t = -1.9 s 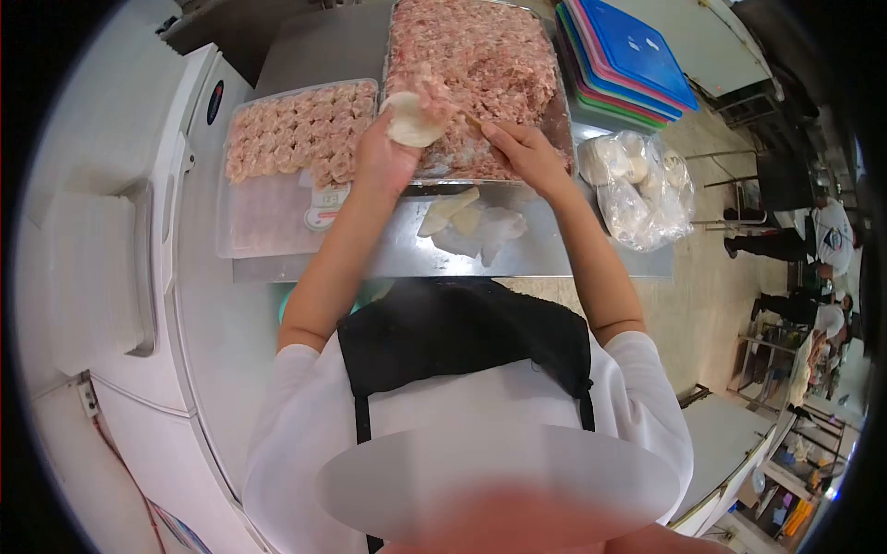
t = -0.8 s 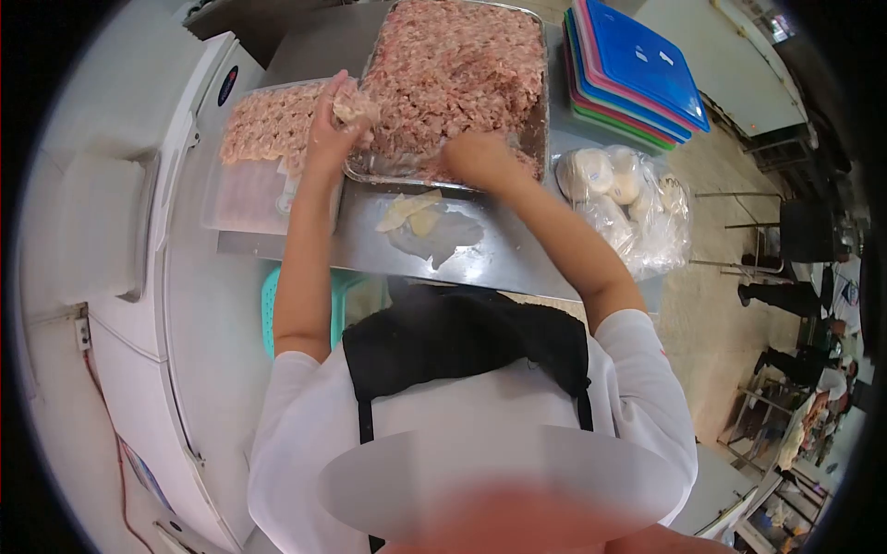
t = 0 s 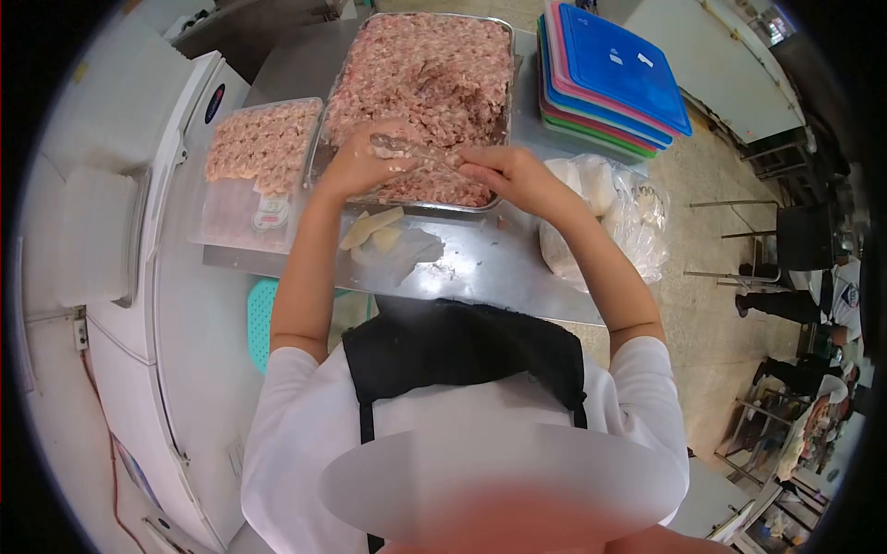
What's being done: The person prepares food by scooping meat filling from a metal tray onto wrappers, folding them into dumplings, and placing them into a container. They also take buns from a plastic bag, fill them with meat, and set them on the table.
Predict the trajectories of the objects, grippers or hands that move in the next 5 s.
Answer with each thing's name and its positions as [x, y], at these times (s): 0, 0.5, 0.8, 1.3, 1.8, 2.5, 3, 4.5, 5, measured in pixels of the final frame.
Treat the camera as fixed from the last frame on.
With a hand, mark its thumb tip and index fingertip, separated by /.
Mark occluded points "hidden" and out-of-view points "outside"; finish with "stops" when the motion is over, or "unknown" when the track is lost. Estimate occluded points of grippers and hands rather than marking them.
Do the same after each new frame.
metal spreading knife: [423, 152] [473, 153] [406, 164] [329, 151] [233, 198] [354, 174] [411, 167] [441, 151] [427, 161]
round dumpling wrapper: [387, 145] [381, 149] [370, 157] [285, 171] [225, 196] [233, 191] [246, 176] hidden hidden
left hand: [416, 165]/[415, 141] [399, 166]/[389, 138] [395, 188]/[402, 147] [304, 188]/[298, 145] [238, 216]/[239, 183] [238, 204]/[236, 175] [254, 192]/[246, 158] [317, 172]/[321, 149] [254, 193]/[242, 168]
right hand: [467, 175]/[460, 154] [499, 159]/[501, 149] [456, 185]/[452, 167] [364, 174]/[373, 158] [260, 213]/[266, 193] [367, 202]/[382, 186] [438, 175]/[454, 182] [465, 152]/[485, 151] [451, 159]/[463, 161]

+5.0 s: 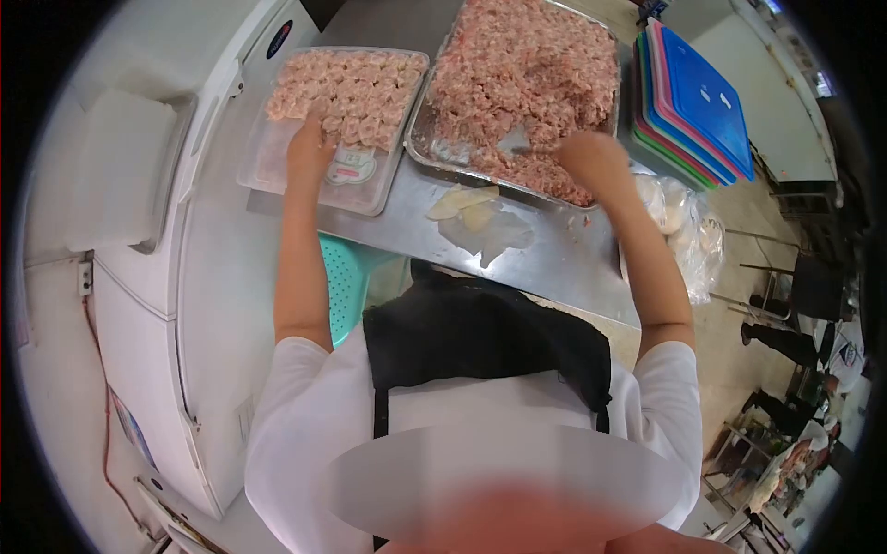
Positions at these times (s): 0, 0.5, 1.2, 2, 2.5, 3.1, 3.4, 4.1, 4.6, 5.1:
metal spreading knife: [541, 150] [479, 165] [501, 165] [526, 134] [565, 135] [473, 153] [496, 136] [564, 137] [562, 131] [595, 143]
round dumpling wrapper: [468, 197] [468, 197] [477, 204] [442, 136] [486, 95] [378, 109] [429, 108] [537, 116] [507, 118] [535, 114]
left hand: [333, 141]/[323, 110] [334, 135]/[333, 108] [468, 193]/[472, 191] [448, 117]/[445, 122] [486, 67]/[493, 70] [376, 87]/[387, 78] [440, 104]/[448, 96] [512, 64]/[557, 78] [482, 73]/[512, 79] [556, 126]/[561, 79]
right hand: [567, 155]/[575, 159] [504, 172]/[515, 180] [515, 176]/[534, 179] [540, 149]/[531, 165] [587, 164]/[576, 176] [489, 168]/[504, 165] [521, 151]/[527, 170] [577, 158]/[572, 145] [600, 173]/[595, 157] [615, 161]/[600, 156]

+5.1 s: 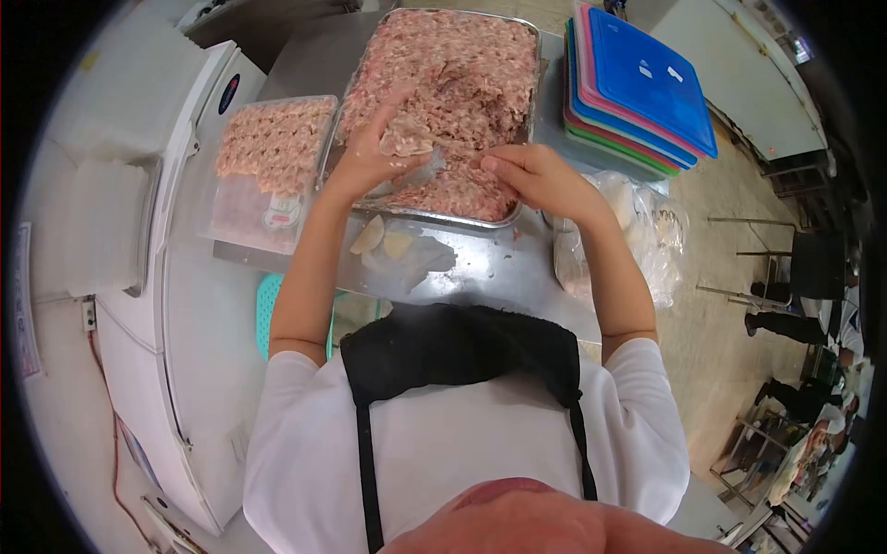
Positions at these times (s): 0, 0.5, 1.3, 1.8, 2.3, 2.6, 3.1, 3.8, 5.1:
metal spreading knife: [464, 155] [436, 146] [360, 193] [289, 202] [359, 190] [272, 207] [265, 200] [405, 216] [430, 171]
round dumpling wrapper: [406, 140] [400, 144] [355, 171] [279, 192] [280, 183] [267, 188] [227, 183] [249, 182] hidden
round dumpling wrapper: [396, 244] [396, 244] [396, 244] [396, 244] [396, 244] [396, 244] [396, 244] [396, 244] [375, 233]
left hand: [425, 147]/[421, 97] [427, 158]/[414, 146] [374, 194]/[370, 151] [292, 214]/[298, 173] [294, 208]/[300, 151] [283, 214]/[284, 186] [241, 199]/[240, 171] [259, 187]/[240, 155] [372, 223]/[376, 222]
right hand: [486, 169]/[479, 167] [486, 164]/[485, 156] [418, 214]/[421, 194] [323, 223]/[331, 202] [379, 225]/[389, 206] [298, 246]/[309, 222] [287, 228]/[297, 206] [435, 244]/[447, 231] [463, 172]/[469, 170]

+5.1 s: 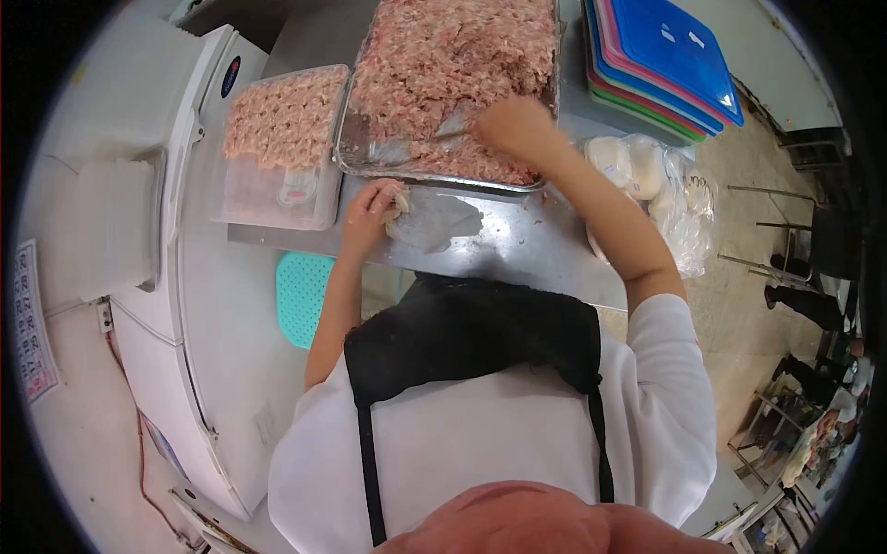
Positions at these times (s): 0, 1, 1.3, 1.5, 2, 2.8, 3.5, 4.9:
metal spreading knife: [455, 134] [405, 155] [412, 143] [428, 138] [432, 149] [452, 125] [463, 145] [443, 131]
round dumpling wrapper: [399, 202] [307, 151] [336, 206] [338, 196] [347, 167] [301, 199] [335, 115] [403, 143]
left hand: [396, 192]/[399, 190] [303, 151]/[309, 152] [332, 195]/[345, 196] [373, 208]/[373, 204] [336, 147]/[351, 144] [308, 164]/[323, 160] [322, 126]/[326, 97] [392, 133]/[400, 120]
right hand: [490, 135]/[496, 132] [426, 172]/[445, 172] [429, 149]/[444, 157] [443, 140]/[468, 141] [458, 155]/[469, 157] [470, 131]/[481, 127] [471, 152]/[495, 158] [413, 135]/[415, 127]

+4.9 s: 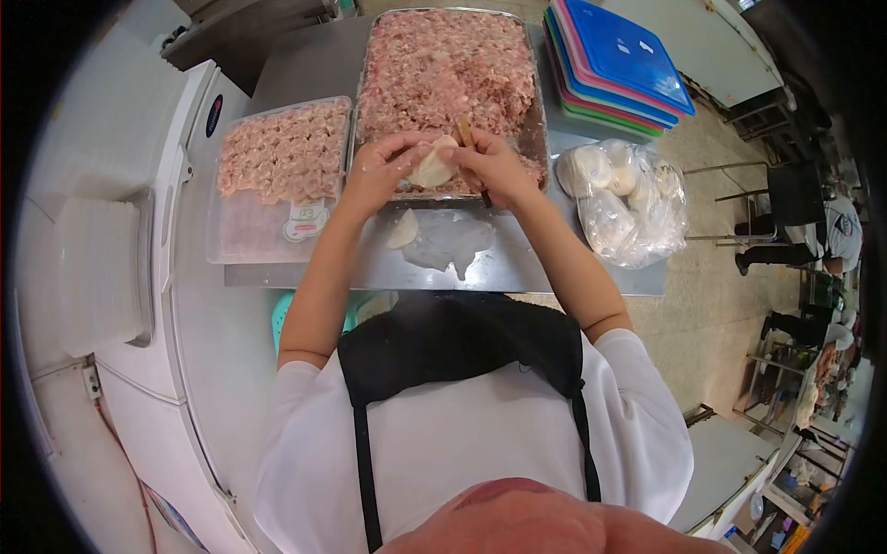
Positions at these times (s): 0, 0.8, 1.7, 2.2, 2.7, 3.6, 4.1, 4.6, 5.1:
metal spreading knife: [470, 150] [441, 180] [473, 156] [472, 142] [504, 135] [509, 124] [507, 140] [520, 147] [457, 163]
round dumpling wrapper: [434, 162] [323, 148] [407, 136] [434, 135] [469, 135] [481, 136] [452, 150] [440, 158] [388, 162]
left hand: [426, 152]/[429, 141] [305, 144]/[311, 132] [356, 111]/[401, 97] [398, 92]/[431, 88] [497, 149]/[490, 113] [484, 128]/[504, 134] [485, 158]/[470, 144] [469, 173]/[456, 130] [412, 178]/[399, 114]
right hand: [445, 154]/[441, 147] [467, 183]/[474, 184] [498, 170]/[498, 156] [511, 161]/[506, 143] [549, 159]/[537, 154] [552, 151]/[544, 132] [550, 158]/[541, 142] [563, 168]/[557, 158] [487, 190]/[481, 177]

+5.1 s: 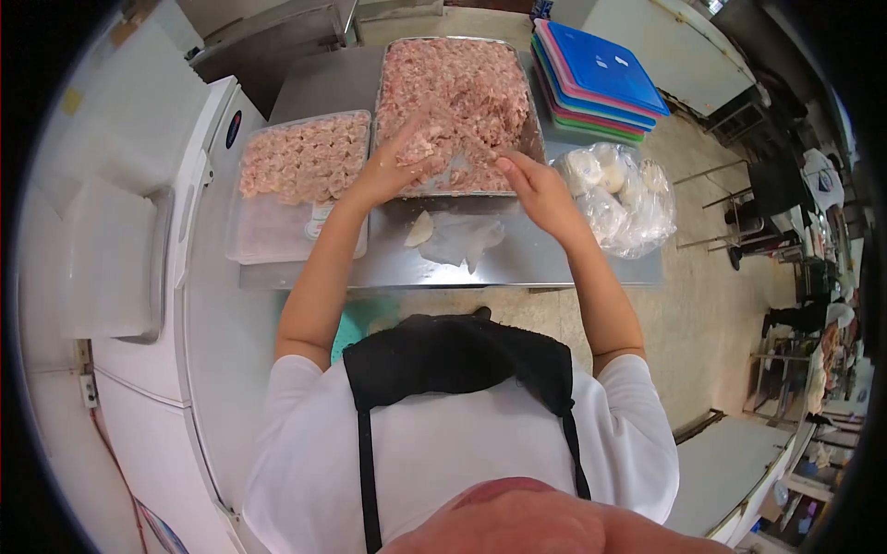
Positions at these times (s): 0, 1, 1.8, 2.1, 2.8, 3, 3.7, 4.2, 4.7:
metal spreading knife: [478, 144] [485, 158] [401, 170] [333, 202] [481, 204] [466, 185] [512, 127] [494, 144] [463, 175]
round dumpling wrapper: [416, 151] [451, 154] [361, 173] [306, 201] [271, 201] [279, 191] hidden hidden hidden
round dumpling wrapper: [420, 230] [420, 230] [420, 230] [420, 230] [420, 230] [420, 230] [420, 228] [414, 222] [371, 169]
left hand: [436, 164]/[425, 112] [465, 170]/[453, 162] [380, 190]/[368, 162] [327, 216]/[320, 189] [280, 206]/[257, 176] [286, 198]/[266, 166] [419, 234]/[416, 224] [401, 210]/[401, 203] [359, 163]/[363, 148]
right hand: [504, 162]/[497, 158] [513, 180]/[506, 163] [444, 184]/[442, 165] [371, 220]/[373, 204] [494, 237]/[486, 234] [486, 217]/[483, 221] [523, 133]/[524, 134] [512, 144]/[513, 145] [494, 170]/[499, 171]

